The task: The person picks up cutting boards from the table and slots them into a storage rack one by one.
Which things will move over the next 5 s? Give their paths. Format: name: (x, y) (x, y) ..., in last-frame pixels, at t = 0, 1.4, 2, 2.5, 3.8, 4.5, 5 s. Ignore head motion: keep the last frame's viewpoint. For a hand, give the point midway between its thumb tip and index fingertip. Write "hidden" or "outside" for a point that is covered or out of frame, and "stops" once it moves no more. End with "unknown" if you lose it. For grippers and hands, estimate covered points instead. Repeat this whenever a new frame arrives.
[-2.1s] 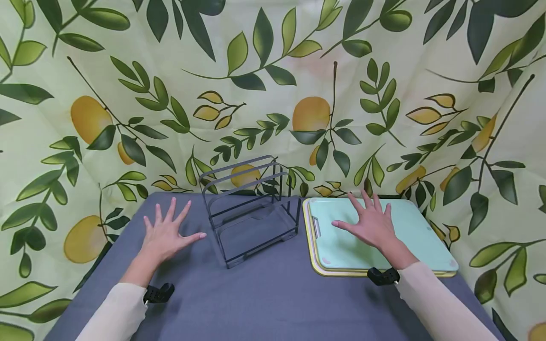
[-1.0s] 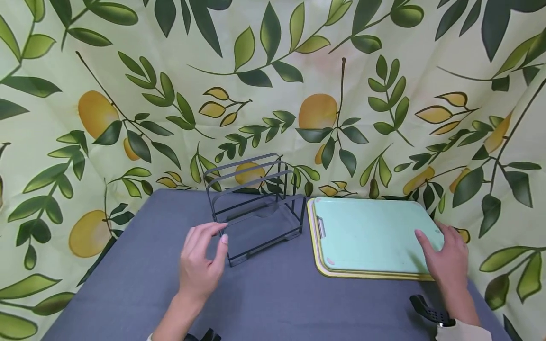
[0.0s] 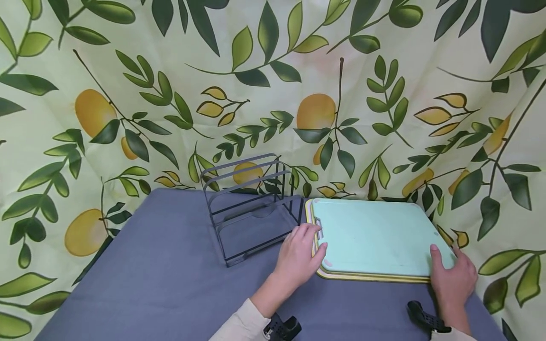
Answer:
left hand: (326, 238) (328, 237) (330, 236) (323, 227) (328, 236) stops

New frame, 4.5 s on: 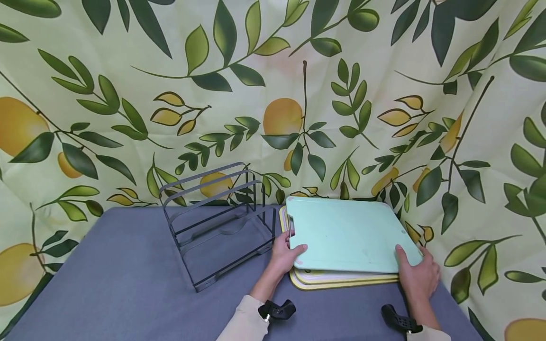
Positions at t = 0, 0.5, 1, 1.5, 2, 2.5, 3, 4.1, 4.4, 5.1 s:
mint green cutting board: (350, 233) (351, 234) (351, 230) (353, 228) (354, 225) (346, 222) (338, 218) (330, 217) (329, 217) (335, 213)
left hand: (305, 242) (304, 241) (307, 236) (309, 233) (312, 230) (303, 225) (294, 221) (279, 218) (281, 220) (288, 222)
right hand: (419, 249) (419, 250) (420, 250) (423, 250) (423, 249) (413, 247) (402, 245) (355, 205) (342, 180) (326, 154)

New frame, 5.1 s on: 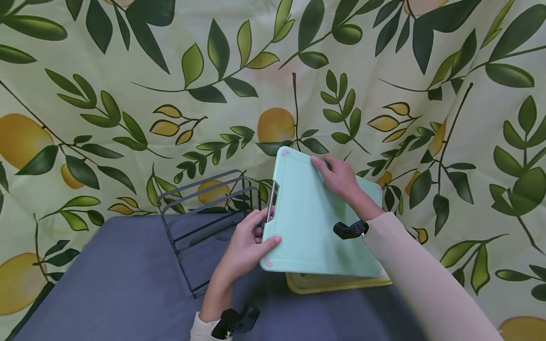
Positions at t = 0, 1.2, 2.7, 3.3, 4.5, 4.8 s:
mint green cutting board: (327, 216) (336, 209) (325, 195) (323, 197) (329, 201) (333, 204)
left hand: (281, 225) (279, 217) (275, 217) (269, 213) (286, 220) (286, 219)
right hand: (318, 159) (361, 155) (372, 152) (379, 173) (386, 188) (389, 197)

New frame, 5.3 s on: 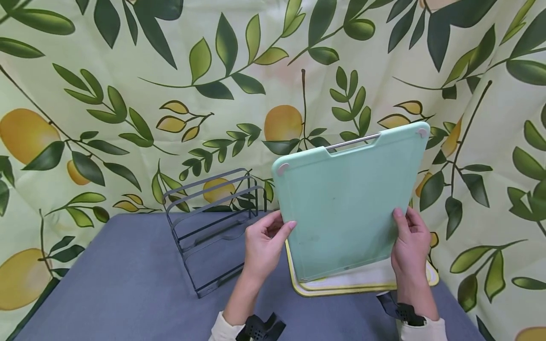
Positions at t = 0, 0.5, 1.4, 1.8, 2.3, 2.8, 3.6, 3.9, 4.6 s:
mint green cutting board: (348, 207) (358, 210) (359, 211) (356, 210) (347, 208) (341, 207) (327, 205) (325, 204) (304, 207)
left hand: (297, 219) (303, 221) (308, 228) (307, 228) (295, 226) (290, 227) (261, 179) (280, 155) (307, 155)
right hand: (402, 206) (403, 210) (401, 211) (397, 223) (391, 223) (386, 214) (378, 211) (374, 210) (358, 212)

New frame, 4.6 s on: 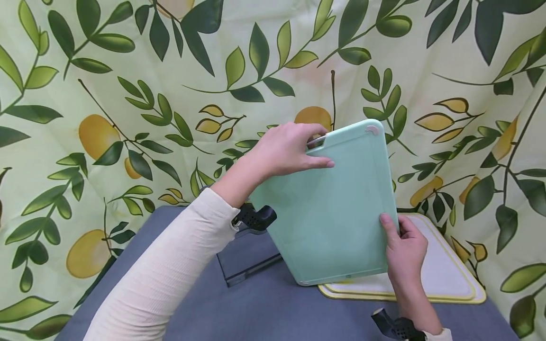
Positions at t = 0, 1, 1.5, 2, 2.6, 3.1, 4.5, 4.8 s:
mint green cutting board: (328, 207) (300, 205) (292, 205) (285, 207) (287, 181) (281, 149) (238, 131) (233, 132)
left hand: (332, 155) (264, 166) (255, 173) (244, 180) (226, 168) (208, 150) (177, 141) (173, 145)
right hand: (388, 215) (395, 221) (373, 234) (367, 234) (384, 189) (374, 131) (315, 93) (308, 95)

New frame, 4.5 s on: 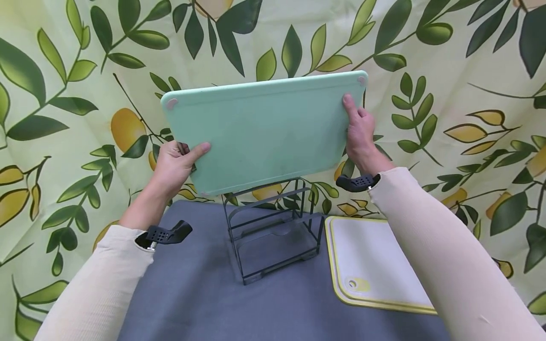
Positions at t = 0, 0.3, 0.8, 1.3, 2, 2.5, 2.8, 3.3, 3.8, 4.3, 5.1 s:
mint green cutting board: (269, 133) (263, 133) (257, 140) (259, 148) (256, 162) (254, 169) (252, 172) (252, 176) (253, 180) (253, 184) (254, 190)
left hand: (210, 140) (205, 143) (201, 149) (206, 157) (204, 170) (203, 178) (202, 181) (202, 187) (202, 188) (202, 194) (205, 199)
right hand: (347, 98) (340, 99) (330, 104) (327, 115) (319, 129) (317, 137) (315, 140) (312, 145) (311, 149) (309, 154) (310, 160)

